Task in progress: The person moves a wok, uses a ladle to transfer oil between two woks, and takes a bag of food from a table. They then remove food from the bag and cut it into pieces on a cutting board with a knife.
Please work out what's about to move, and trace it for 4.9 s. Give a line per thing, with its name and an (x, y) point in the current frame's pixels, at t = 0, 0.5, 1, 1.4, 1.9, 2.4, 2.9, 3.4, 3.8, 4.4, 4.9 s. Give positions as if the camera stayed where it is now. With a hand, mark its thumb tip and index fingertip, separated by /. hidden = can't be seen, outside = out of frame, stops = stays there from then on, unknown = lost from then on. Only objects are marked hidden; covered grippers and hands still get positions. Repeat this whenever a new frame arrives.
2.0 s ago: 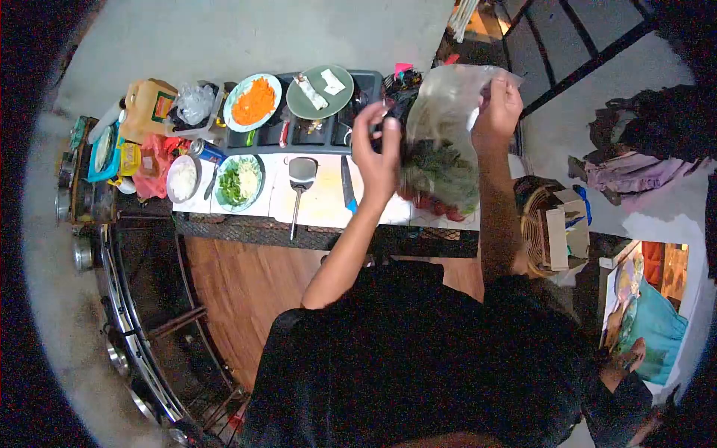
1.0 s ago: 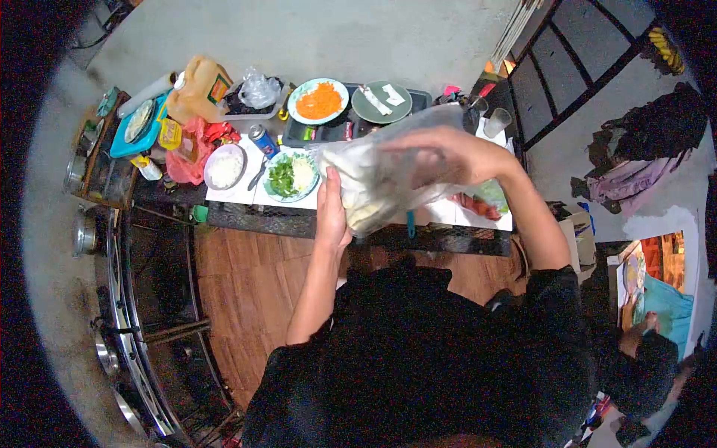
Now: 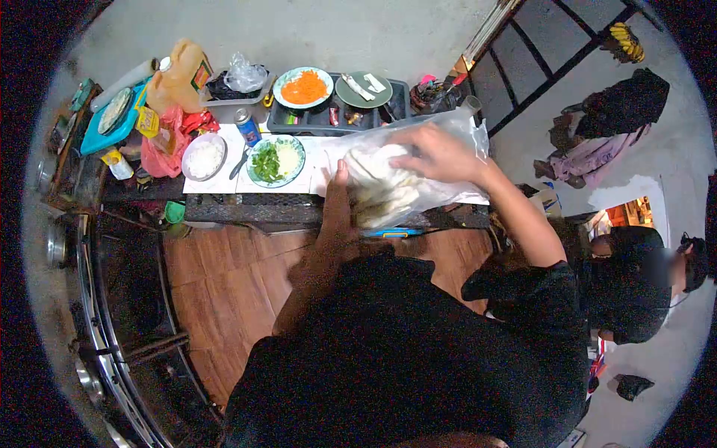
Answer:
clear plastic bag of white food strips: (401, 174) (398, 178) (389, 167) (400, 180) (397, 186) (403, 190) (396, 191) (386, 183) (361, 169) (347, 153) (307, 166)
short curved white food strip: hidden hidden (446, 133) (415, 146) (402, 157) (411, 176) (431, 161) (462, 141) (496, 117) (513, 126) (415, 157)
long white food strip: hidden hidden hidden hidden hidden hidden (389, 200) (401, 173) (480, 199) (530, 278) (382, 152)
left hand: (340, 162)/(366, 161) (335, 169)/(367, 161) (321, 171)/(354, 165) (342, 164)/(379, 160) (337, 178)/(374, 166) (342, 178)/(381, 171) (335, 180)/(369, 166) (323, 181)/(358, 167) (303, 176)/(343, 168) (288, 175)/(316, 164) (268, 202)/(285, 176)
right hand: (397, 166)/(393, 148) (402, 168)/(403, 150) (455, 141)/(456, 138) (419, 153)/(424, 156) (406, 167)/(392, 157) (409, 186)/(397, 177) (408, 185)/(401, 171) (428, 163)/(427, 156) (495, 162)/(494, 153) (547, 189)/(512, 172) (408, 152)/(405, 156)

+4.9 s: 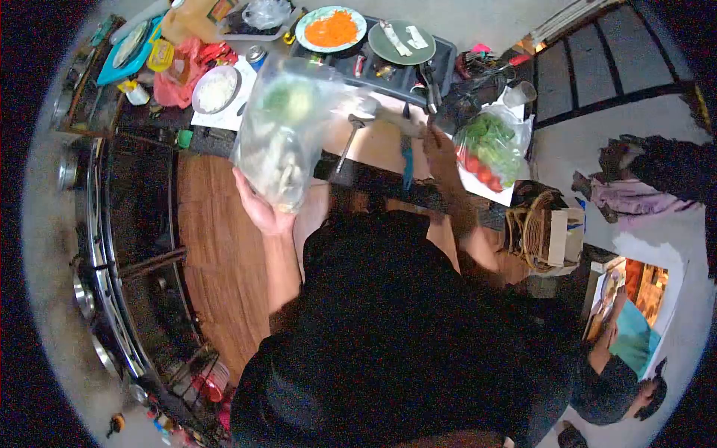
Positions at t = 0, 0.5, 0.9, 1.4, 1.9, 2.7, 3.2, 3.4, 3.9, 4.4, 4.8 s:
clear plastic bag of white food strips: (286, 134) (258, 186) (277, 187) (347, 146) (357, 160) (343, 162) (337, 162) (336, 157) (303, 166) (269, 191) (250, 178)
short curved white food strip: (408, 156) (399, 141) (396, 136) hidden hidden hidden hidden hidden hidden hidden hidden
long white food strip: (398, 121) (376, 138) (375, 139) hidden hidden hidden hidden hidden (377, 138) stops
white food strip: hidden hidden hidden hidden (358, 158) (356, 152) (401, 125) (430, 88) (424, 79) (389, 126) (388, 115)
left hand: (235, 172)/(260, 142) (238, 227)/(247, 196) (253, 225)/(263, 194) (293, 183)/(310, 156) (305, 183)/(317, 157) (293, 197)/(310, 165) (292, 207)/(307, 170) (288, 212)/(302, 175) (280, 214)/(292, 180) (253, 232)/(262, 202) (225, 213)/(238, 184)
right hand: (423, 132)/(420, 135) (390, 133)/(387, 126) (402, 136)/(399, 122) (440, 88)/(424, 82) (383, 148)/(355, 138) (379, 142)/(367, 135) (423, 112)/(422, 105) (453, 88)/(454, 71) (450, 70)/(443, 73) (397, 119)/(399, 120) (393, 132)/(396, 137)

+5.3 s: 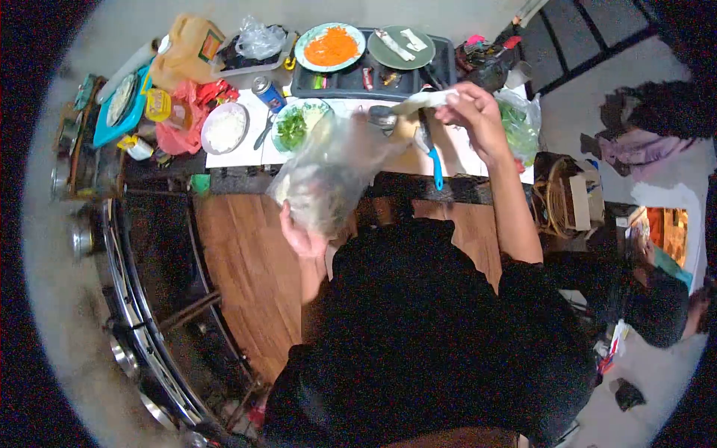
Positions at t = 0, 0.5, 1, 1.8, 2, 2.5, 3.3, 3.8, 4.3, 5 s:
clear plastic bag of white food strips: (330, 174) (379, 179) (444, 183) (517, 106) (518, 99) (514, 106) (517, 96) stops
metal spatula: (382, 121) (382, 121) (382, 121) (382, 121) (382, 121) (382, 121) (382, 121) (382, 117) (377, 133) (209, 132)
left hand: (282, 205)/(297, 181) (333, 200)/(350, 190) (405, 181)/(404, 170) (397, 236)/(399, 229) (397, 237)/(398, 232) (407, 223)/(406, 219) (391, 209)/(392, 209) (370, 162)/(359, 161) (360, 171)/(354, 166) (228, 167)/(237, 172)
right hand: (450, 98)/(446, 94) (409, 222)/(429, 149) (469, 177)/(462, 169) (519, 69)/(515, 67) (526, 71)/(521, 70) (522, 79)/(518, 79) (529, 97)/(537, 85) (434, 164)/(442, 159) (436, 177)/(440, 178) (432, 181)/(431, 185)

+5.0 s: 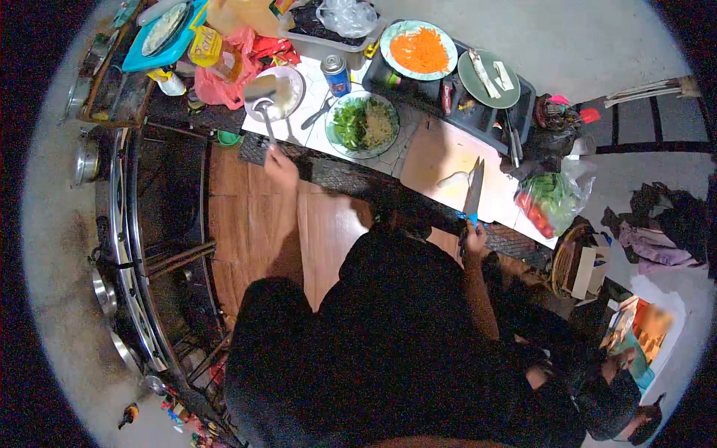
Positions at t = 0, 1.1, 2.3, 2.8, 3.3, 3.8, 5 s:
metal spatula: (262, 101) (278, 102) stops
knife with blue handle: (474, 199) (488, 210) (488, 211) (483, 195) (472, 193) (472, 193) (464, 191)
left hand: (273, 146)/(281, 152) (437, 172)/(434, 166) (472, 179)/(470, 173) (455, 190)/(453, 184) stops
right hand: (470, 220)/(467, 222) (476, 243)/(483, 238) (500, 240)/(498, 243) (492, 220)/(489, 226) (483, 213)/(480, 220) (481, 217)/(480, 213) (469, 216)/(470, 218)

